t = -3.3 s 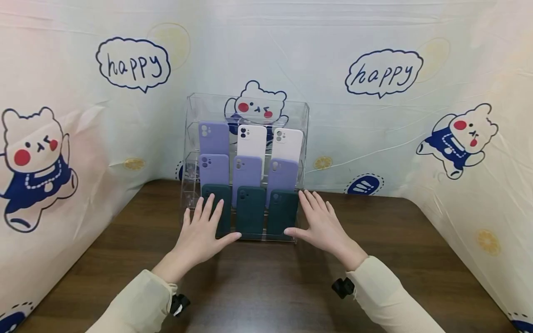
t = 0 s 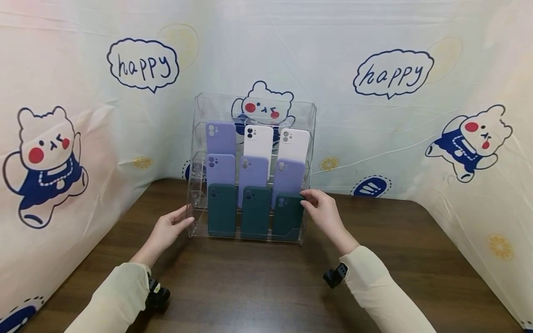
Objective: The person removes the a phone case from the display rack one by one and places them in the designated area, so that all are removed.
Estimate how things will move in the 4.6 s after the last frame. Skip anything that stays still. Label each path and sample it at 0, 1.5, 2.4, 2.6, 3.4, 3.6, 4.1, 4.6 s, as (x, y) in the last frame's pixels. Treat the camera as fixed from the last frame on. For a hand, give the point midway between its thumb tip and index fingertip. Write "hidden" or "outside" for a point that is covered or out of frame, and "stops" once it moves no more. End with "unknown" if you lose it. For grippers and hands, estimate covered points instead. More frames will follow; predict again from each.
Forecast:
dark green phone case: (287, 217) (268, 204) (209, 265) (205, 275) (193, 287) stops
right hand: (293, 198) (276, 183) (219, 232) (214, 240) (203, 256) (204, 258) (205, 251) (218, 221)

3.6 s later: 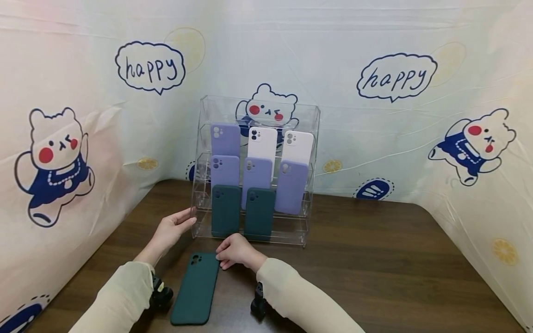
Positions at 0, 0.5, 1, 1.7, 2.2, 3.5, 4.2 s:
right hand: (207, 258) (209, 251) (223, 222) (258, 184) (268, 188) (264, 198) (268, 188)

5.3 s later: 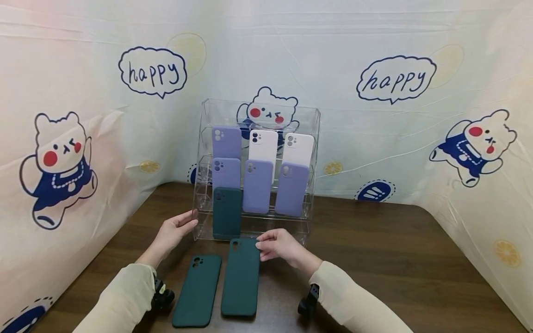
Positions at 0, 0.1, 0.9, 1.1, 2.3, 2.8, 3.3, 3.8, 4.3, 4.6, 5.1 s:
dark green phone case: (242, 277) (241, 281) (239, 290) stops
dark green phone case: (227, 214) (227, 214) (227, 214) (227, 214) (227, 214) (227, 214) (227, 214) (227, 215) (226, 216) (228, 206) (242, 211)
right hand: (248, 245) (248, 249) (246, 260) (246, 263) (242, 222) (240, 193) (231, 193) (229, 196) (228, 197) (232, 189) (251, 189)

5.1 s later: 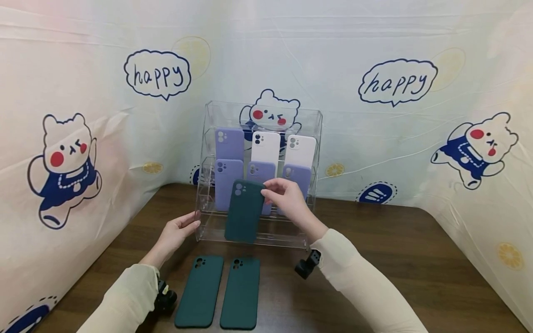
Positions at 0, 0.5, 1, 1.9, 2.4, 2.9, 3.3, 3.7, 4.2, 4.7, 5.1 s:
dark green phone case: (245, 212) (264, 248) (278, 279) (282, 293) stops
right hand: (254, 190) (274, 220) (285, 248) (285, 263) (285, 264) (288, 246) (292, 218) (301, 178) (301, 167) (300, 172) (300, 175)

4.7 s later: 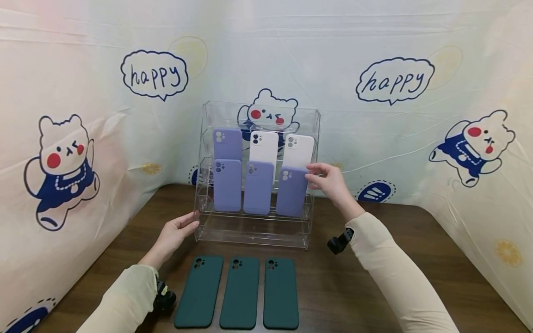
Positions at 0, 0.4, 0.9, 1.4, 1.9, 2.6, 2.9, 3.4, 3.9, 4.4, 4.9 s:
lavender phone case: (291, 191) (291, 193) (293, 188) (296, 185) (302, 221) (315, 271) (318, 287) (320, 291) stops
right hand: (299, 171) (298, 174) (302, 169) (308, 166) (312, 196) (317, 241) (317, 257) (316, 263) (317, 263) (316, 245) (307, 214)

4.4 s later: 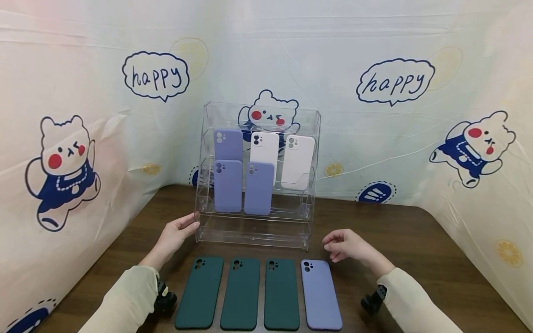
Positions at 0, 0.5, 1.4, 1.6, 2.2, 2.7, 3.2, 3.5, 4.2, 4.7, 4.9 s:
lavender phone case: (259, 189) (259, 189) (259, 189) (259, 189) (259, 189) (258, 190) (260, 188) (267, 182) (292, 211) (314, 242) (325, 254)
right hand: (317, 246) (308, 215) (278, 165) (272, 164) (262, 165) (261, 170) (264, 170) (274, 163) (300, 185) (320, 215) (329, 226)

